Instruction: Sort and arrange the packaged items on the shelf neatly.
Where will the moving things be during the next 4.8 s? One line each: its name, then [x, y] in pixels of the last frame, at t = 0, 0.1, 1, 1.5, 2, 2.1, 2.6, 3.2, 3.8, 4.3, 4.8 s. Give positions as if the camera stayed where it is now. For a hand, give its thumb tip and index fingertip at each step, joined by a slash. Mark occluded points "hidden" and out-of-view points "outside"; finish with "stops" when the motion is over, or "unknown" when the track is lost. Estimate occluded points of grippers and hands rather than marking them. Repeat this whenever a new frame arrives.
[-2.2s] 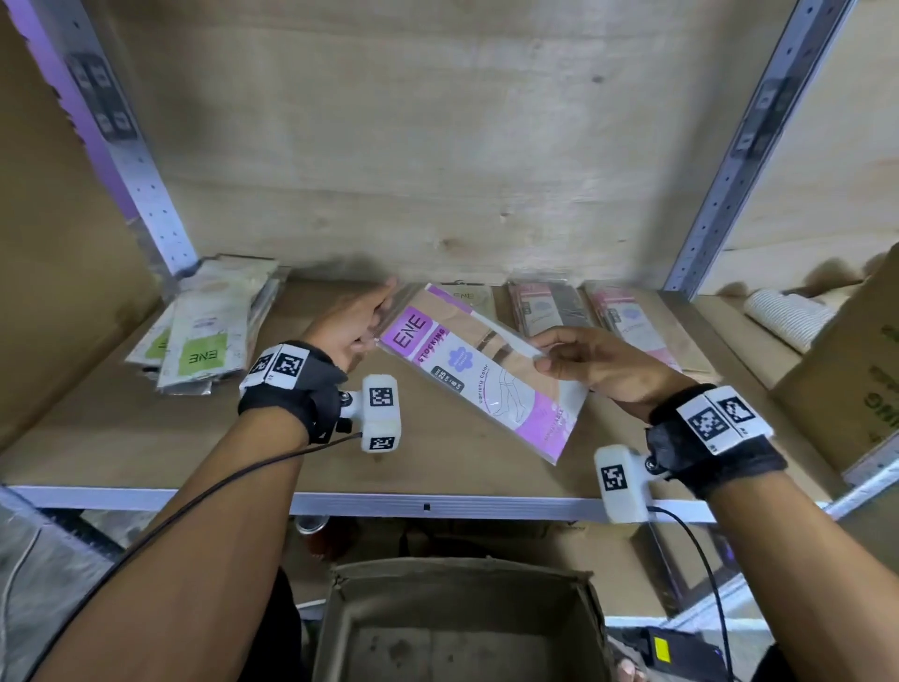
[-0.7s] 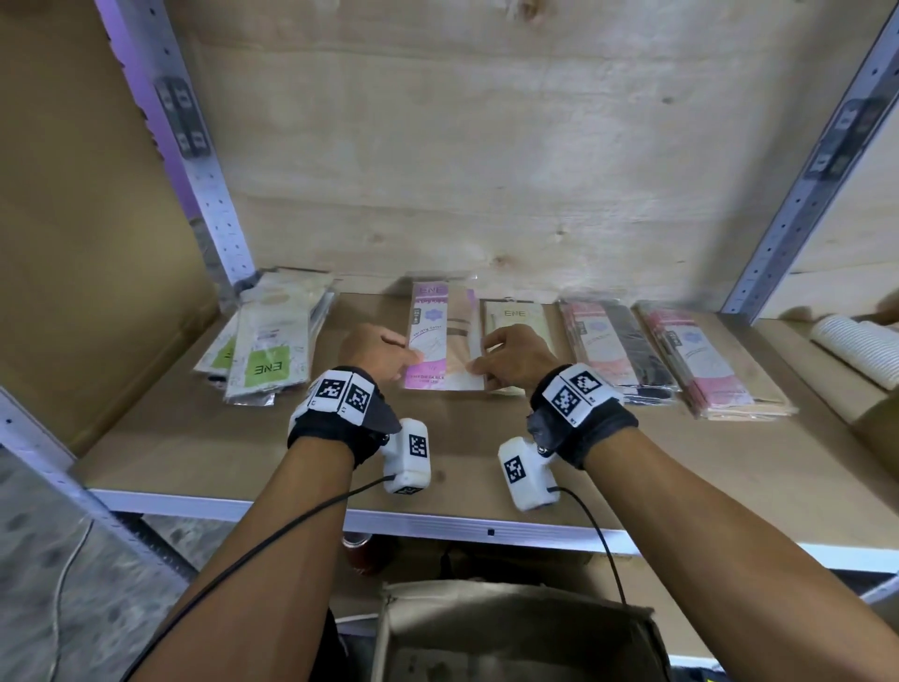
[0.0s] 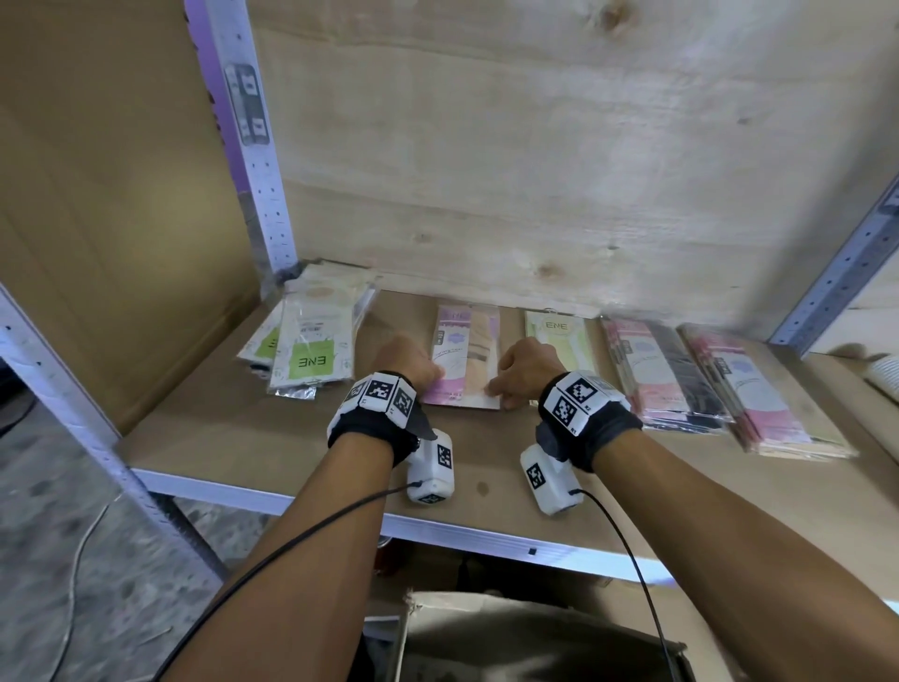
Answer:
green pack of beige foot socks: [317, 330] [317, 330] [315, 332] [345, 322] [449, 321] [467, 324] [514, 377] [546, 376] [565, 329] [567, 348] [566, 360]
left hand: [440, 368]/[431, 373] [443, 369]/[432, 370] [288, 349]/[285, 364] [310, 350]/[305, 302] [439, 313]/[427, 320] [454, 312]/[449, 320] [461, 297]/[453, 304] [491, 303]/[493, 317] [542, 361]/[530, 342] [541, 373]/[531, 359] [537, 384]/[527, 372]
right hand: [486, 400]/[500, 382] [487, 400]/[502, 383] [347, 350]/[355, 347] [392, 316]/[382, 305] [479, 300]/[476, 320] [482, 346]/[473, 345] [561, 400]/[542, 399] [598, 396]/[581, 387] [588, 369]/[592, 359] [597, 385]/[610, 359] [597, 394]/[600, 380]

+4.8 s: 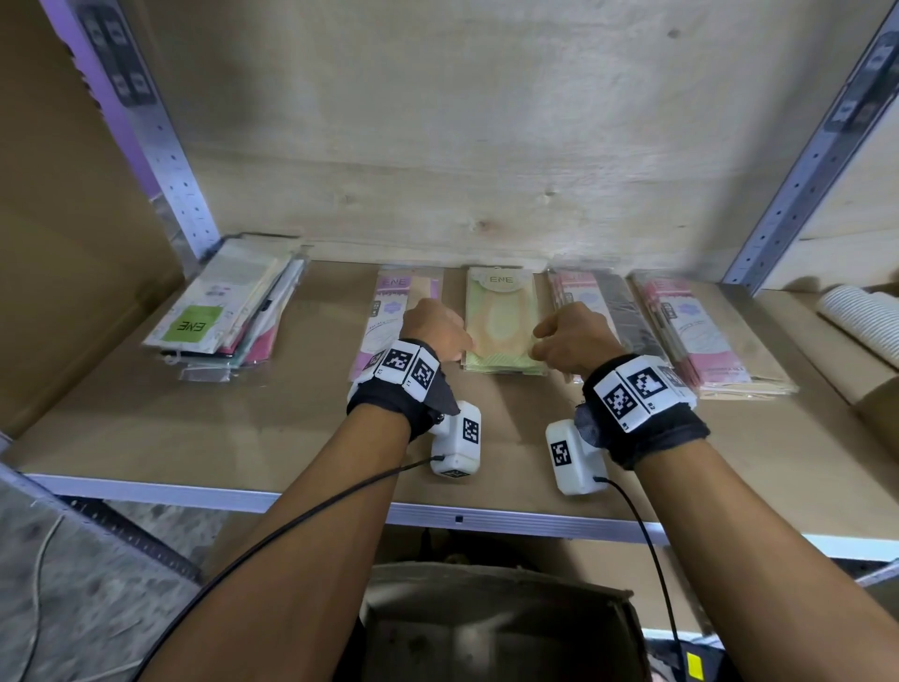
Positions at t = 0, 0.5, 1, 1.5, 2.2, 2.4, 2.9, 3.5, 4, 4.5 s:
green pack of pink foot socks: [222, 295] [222, 295] [222, 295] [222, 295] [211, 296] [215, 295] [241, 298] [273, 262] [373, 288] [463, 345]
left hand: [472, 345]/[464, 334] [473, 340]/[465, 336] [458, 327]/[450, 319] [329, 303]/[345, 298] [178, 334]/[183, 349] [178, 332]/[186, 348] [190, 343]/[217, 299] [258, 264]/[254, 261] [331, 235]/[336, 237] [402, 250]/[403, 265]
right hand: [534, 350]/[539, 336] [530, 348]/[538, 330] [510, 336]/[513, 324] [447, 345]/[441, 343] [230, 323]/[243, 316] [241, 336]/[261, 312] [285, 337]/[295, 328] [342, 253]/[339, 274] [411, 332]/[402, 315] [505, 370]/[489, 345]

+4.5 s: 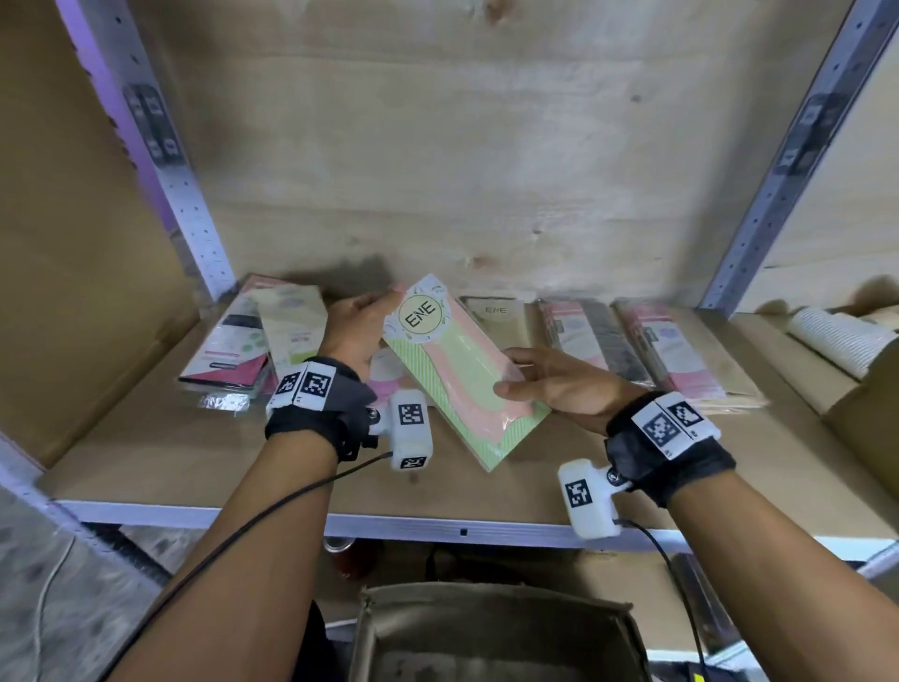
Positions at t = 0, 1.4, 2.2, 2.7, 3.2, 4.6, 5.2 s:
green pack of pink foot socks: [462, 370] [495, 332] [497, 344] [496, 334] stops
green pack of grey foot socks: [292, 329] [292, 329] [292, 329] [292, 329] [265, 341] [479, 303] [492, 373]
left hand: [405, 287]/[406, 300] [470, 363]/[468, 355] [478, 367]/[464, 353] [373, 320]/[378, 319] [268, 344]/[257, 350] [447, 301]/[451, 308] [435, 290]/[427, 299]
right hand: [501, 392]/[486, 370] [519, 367]/[533, 343] [523, 364]/[534, 347] [458, 340]/[457, 327] [332, 345]/[333, 345] [508, 331]/[510, 331] [519, 383]/[505, 376]

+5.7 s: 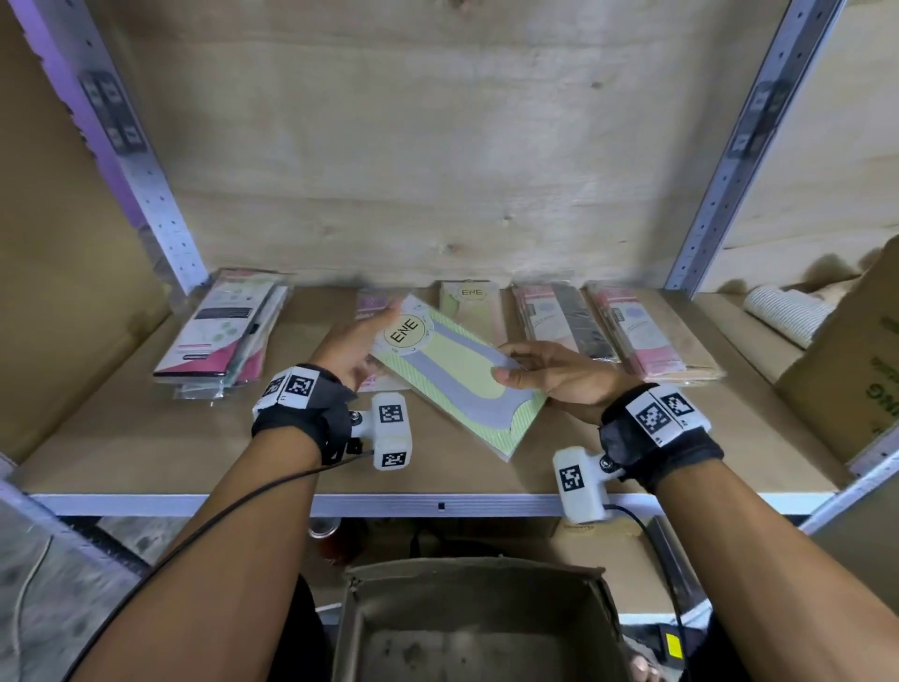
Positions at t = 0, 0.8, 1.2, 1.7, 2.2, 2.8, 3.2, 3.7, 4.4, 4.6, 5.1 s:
green pack of grey foot socks: [458, 375] [466, 302] [479, 304] [472, 324] [470, 315] stops
pink-label black stocking pack: [218, 323] [218, 323] [218, 323] [218, 323] [218, 323] [227, 323] [234, 327] [277, 284] [430, 355] [434, 371] [443, 370]
left hand: [401, 305]/[402, 323] [445, 330]/[432, 325] [454, 332]/[444, 314] [450, 349]/[436, 335] [404, 318]/[403, 319] [196, 337]/[189, 330] [172, 357]/[172, 358] [233, 294]/[236, 292] [375, 266]/[359, 279] [378, 275]/[373, 294] [361, 279]/[351, 326]
right hand: [497, 374]/[487, 371] [485, 329]/[495, 324] [501, 338]/[514, 321] [500, 354]/[506, 343] [481, 327]/[484, 313] [240, 346]/[240, 337] [243, 352]/[250, 330] [315, 240]/[309, 258] [467, 357]/[455, 351] [477, 364]/[465, 357] [510, 379]/[499, 363]

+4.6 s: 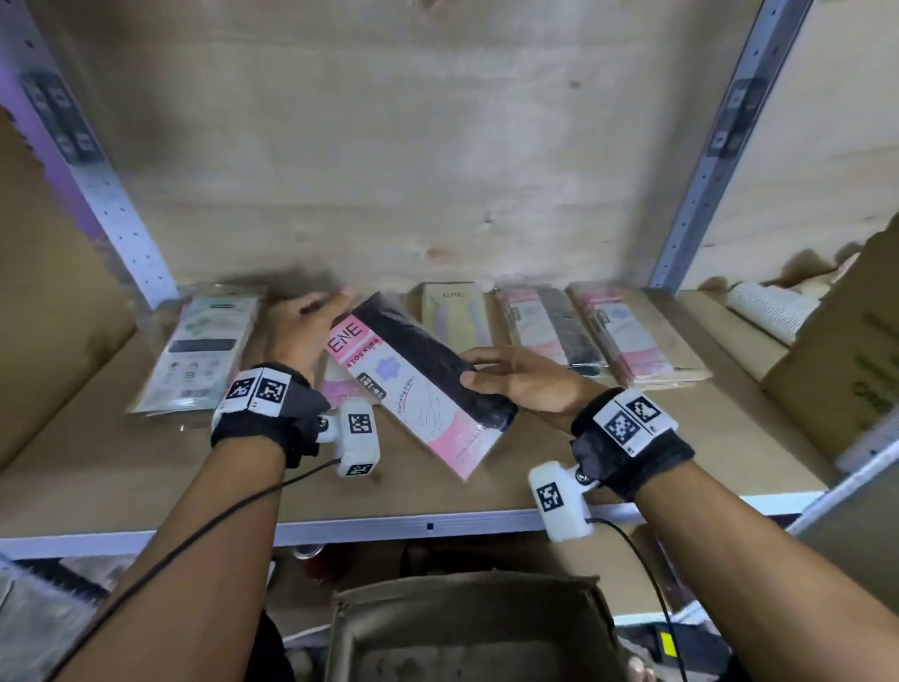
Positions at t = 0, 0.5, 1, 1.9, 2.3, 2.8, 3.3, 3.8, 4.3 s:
pink-label black stocking pack: [419, 382] [428, 381] [428, 351] [421, 298] [518, 289] [547, 320] stops
left hand: [355, 286]/[351, 305] [337, 290]/[329, 339] [296, 292]/[339, 321] [396, 328]/[397, 308] [505, 328]/[501, 315] [548, 352]/[522, 338] [538, 333]/[513, 332] [242, 325]/[246, 333] [181, 372]/[179, 392]
right hand: [463, 376]/[450, 368] [497, 390]/[485, 373] [491, 369]/[482, 358] [445, 340]/[457, 327] [555, 315]/[567, 308] [582, 342]/[589, 339] [589, 335]/[596, 326] [404, 345]/[399, 341] [238, 367]/[248, 367]

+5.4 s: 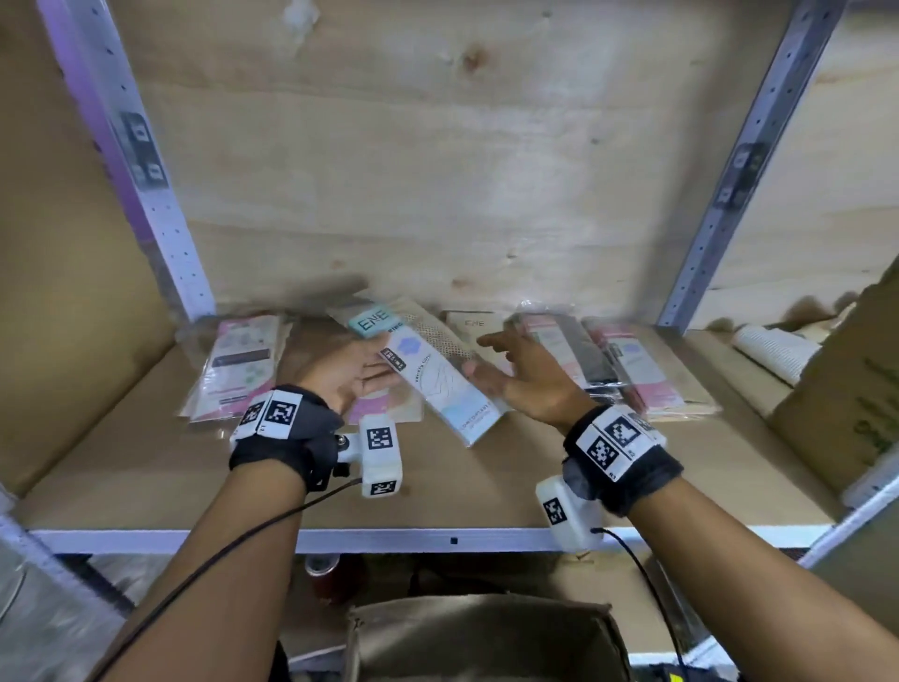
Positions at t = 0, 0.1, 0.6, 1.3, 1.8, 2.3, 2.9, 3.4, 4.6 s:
blue-label fishnet stocking pack: [426, 367] [450, 381] [471, 409] [471, 402] [395, 343] [383, 366] stops
pink-label beige stocking pack: [237, 366] [237, 366] [237, 366] [237, 366] [237, 366] [237, 366] [237, 366] [242, 356] [366, 283]
left hand: [390, 338]/[399, 341] [413, 345]/[420, 348] [397, 327]/[396, 340] [370, 329]/[387, 366] [380, 379]/[380, 365] [374, 397]/[364, 391] [370, 388]/[361, 384] [216, 366]/[210, 358] [328, 293]/[316, 298]
right hand: [458, 365]/[474, 341] [484, 386]/[488, 370] [521, 418]/[503, 394] [514, 412]/[501, 388] [415, 369]/[432, 354] [399, 393]/[418, 378] [404, 396]/[419, 375] [321, 364]/[318, 356] [423, 275]/[404, 289]

